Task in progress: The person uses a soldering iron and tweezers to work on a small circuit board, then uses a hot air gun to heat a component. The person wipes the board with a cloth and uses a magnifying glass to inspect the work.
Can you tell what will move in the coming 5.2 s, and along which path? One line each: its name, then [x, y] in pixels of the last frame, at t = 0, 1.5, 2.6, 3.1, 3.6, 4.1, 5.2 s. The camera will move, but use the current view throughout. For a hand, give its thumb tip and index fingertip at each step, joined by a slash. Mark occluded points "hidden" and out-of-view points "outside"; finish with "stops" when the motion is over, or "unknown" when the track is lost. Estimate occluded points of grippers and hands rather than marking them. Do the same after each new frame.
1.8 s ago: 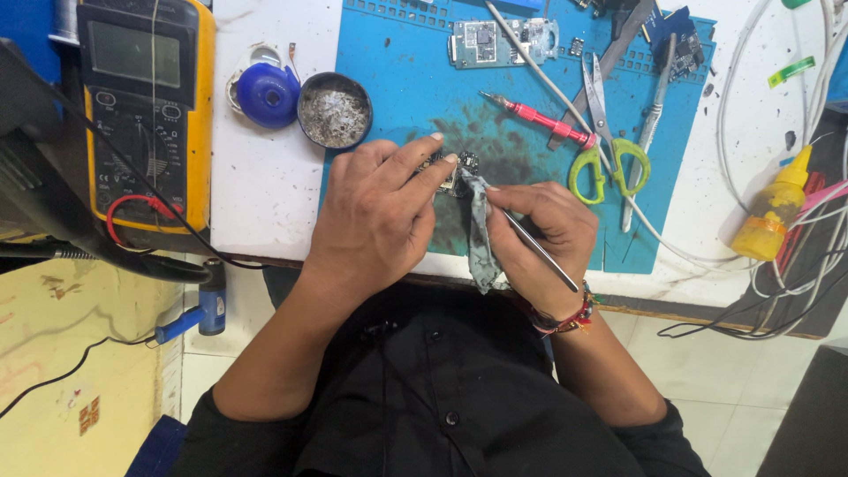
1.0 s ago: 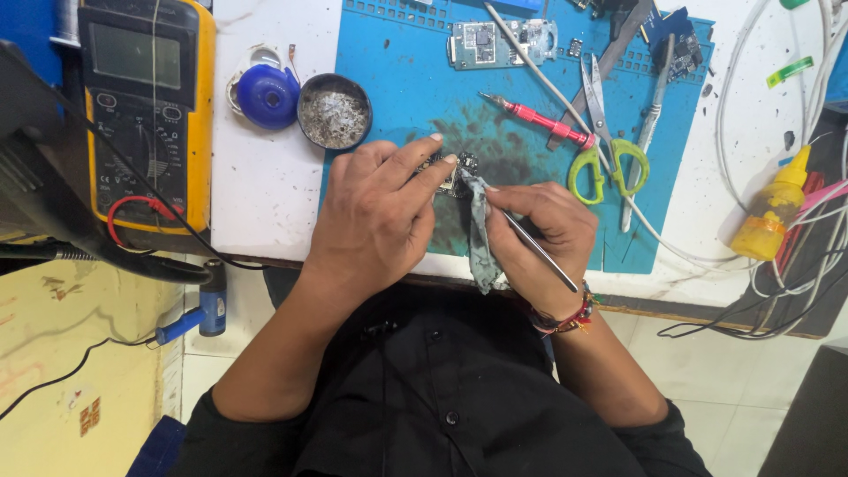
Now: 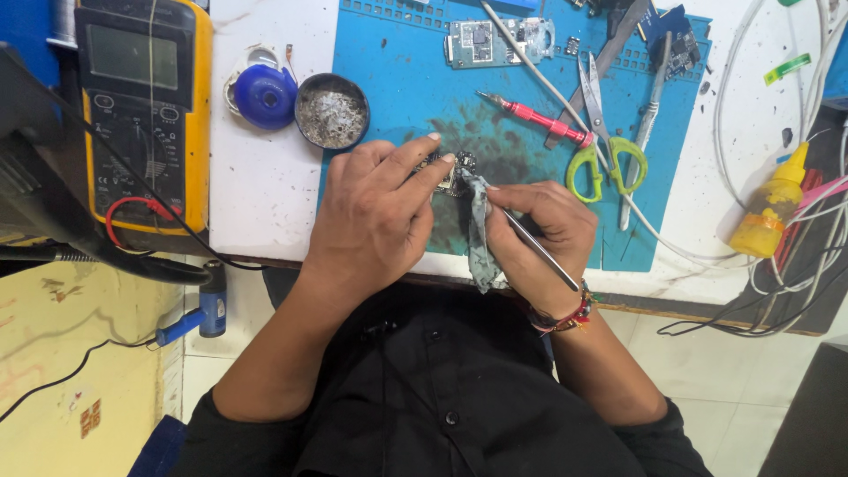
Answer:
small black circuit board: [444, 172] [444, 155] stops
metal tweezers: [526, 237] [558, 241] [709, 198] [658, 203] [589, 166] [546, 196] [538, 203]
stained light blue cloth: [481, 238] [492, 213] [648, 109] [656, 125] stops
white magnifying loupe: [246, 72] [239, 92] [283, 182] [400, 182] [420, 175] [444, 182] [441, 189]
round blue spool: [265, 95] [267, 59] [283, 91] stops
left hand: [424, 201]/[448, 157] [258, 114]/[230, 78] [317, 192]/[279, 156] [414, 204]/[386, 153] [433, 195]/[411, 156] [454, 199]/[444, 159] [454, 202]/[441, 167]
right hand: [493, 209]/[492, 193] [529, 194]/[528, 179] [762, 167]/[729, 104] [681, 178]/[622, 140] [530, 153]/[528, 125] [495, 179]/[512, 169] [480, 183]/[499, 174]

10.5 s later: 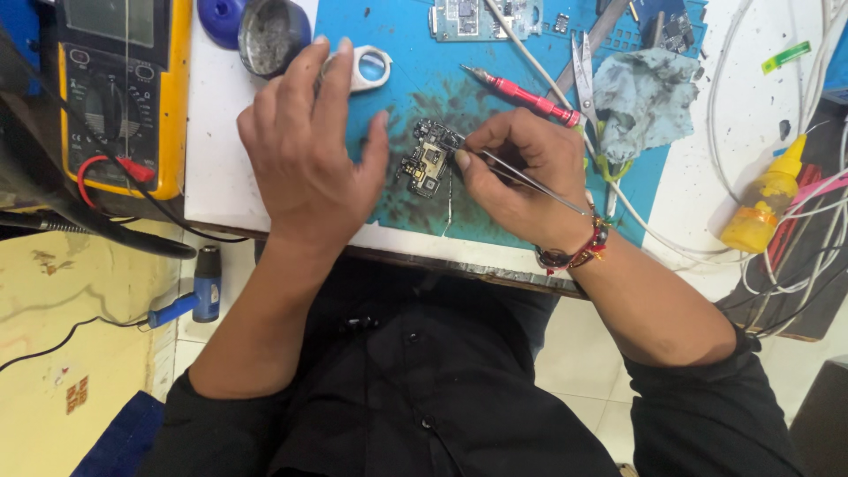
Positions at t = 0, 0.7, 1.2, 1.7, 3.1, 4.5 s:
metal tweezers: [522, 179] [518, 173] [519, 180] [526, 150] [520, 169] [530, 172]
round black tin: [274, 36] [263, 54] stops
left hand: [380, 121]/[349, 64] [444, 181]/[419, 148] [435, 184]/[417, 172] [439, 207]/[425, 116] [446, 195]/[418, 122] [445, 194]/[419, 122]
right hand: [465, 153]/[479, 148] [467, 164]/[479, 151] [470, 180]/[478, 169] [477, 147]/[488, 119] [469, 157]/[467, 145] [473, 164]/[475, 154]

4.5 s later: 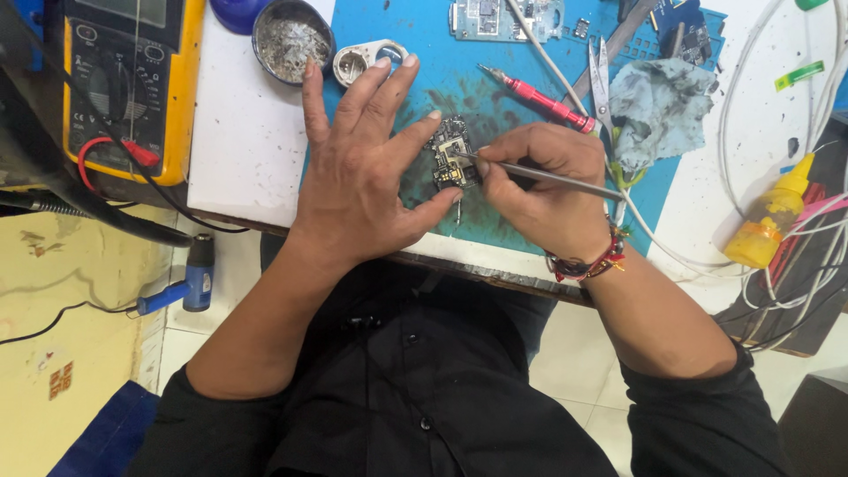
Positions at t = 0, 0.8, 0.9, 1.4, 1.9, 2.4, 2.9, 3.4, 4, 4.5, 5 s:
metal tweezers: [543, 176] [566, 153] [588, 168] [527, 231] [521, 227] [519, 230] [518, 228] [519, 232] [516, 233] [520, 222] [518, 222]
left hand: [455, 194]/[432, 121] [458, 197]/[433, 114] [458, 196]/[430, 122] [459, 205]/[435, 145] [455, 208]/[433, 147] [458, 208]/[434, 148] [455, 208]/[433, 148] [459, 209]/[434, 150] [456, 209]/[433, 151] [455, 205]/[433, 144] [458, 204]/[436, 137]
right hand: [486, 166]/[489, 156] [528, 129]/[532, 108] [534, 139]/[536, 120] [490, 200]/[497, 182] [485, 196]/[493, 182] [485, 195]/[491, 179] [482, 198]/[489, 181] [481, 198]/[488, 182] [481, 199]/[488, 181] [481, 195]/[489, 178] [484, 197]/[494, 177]

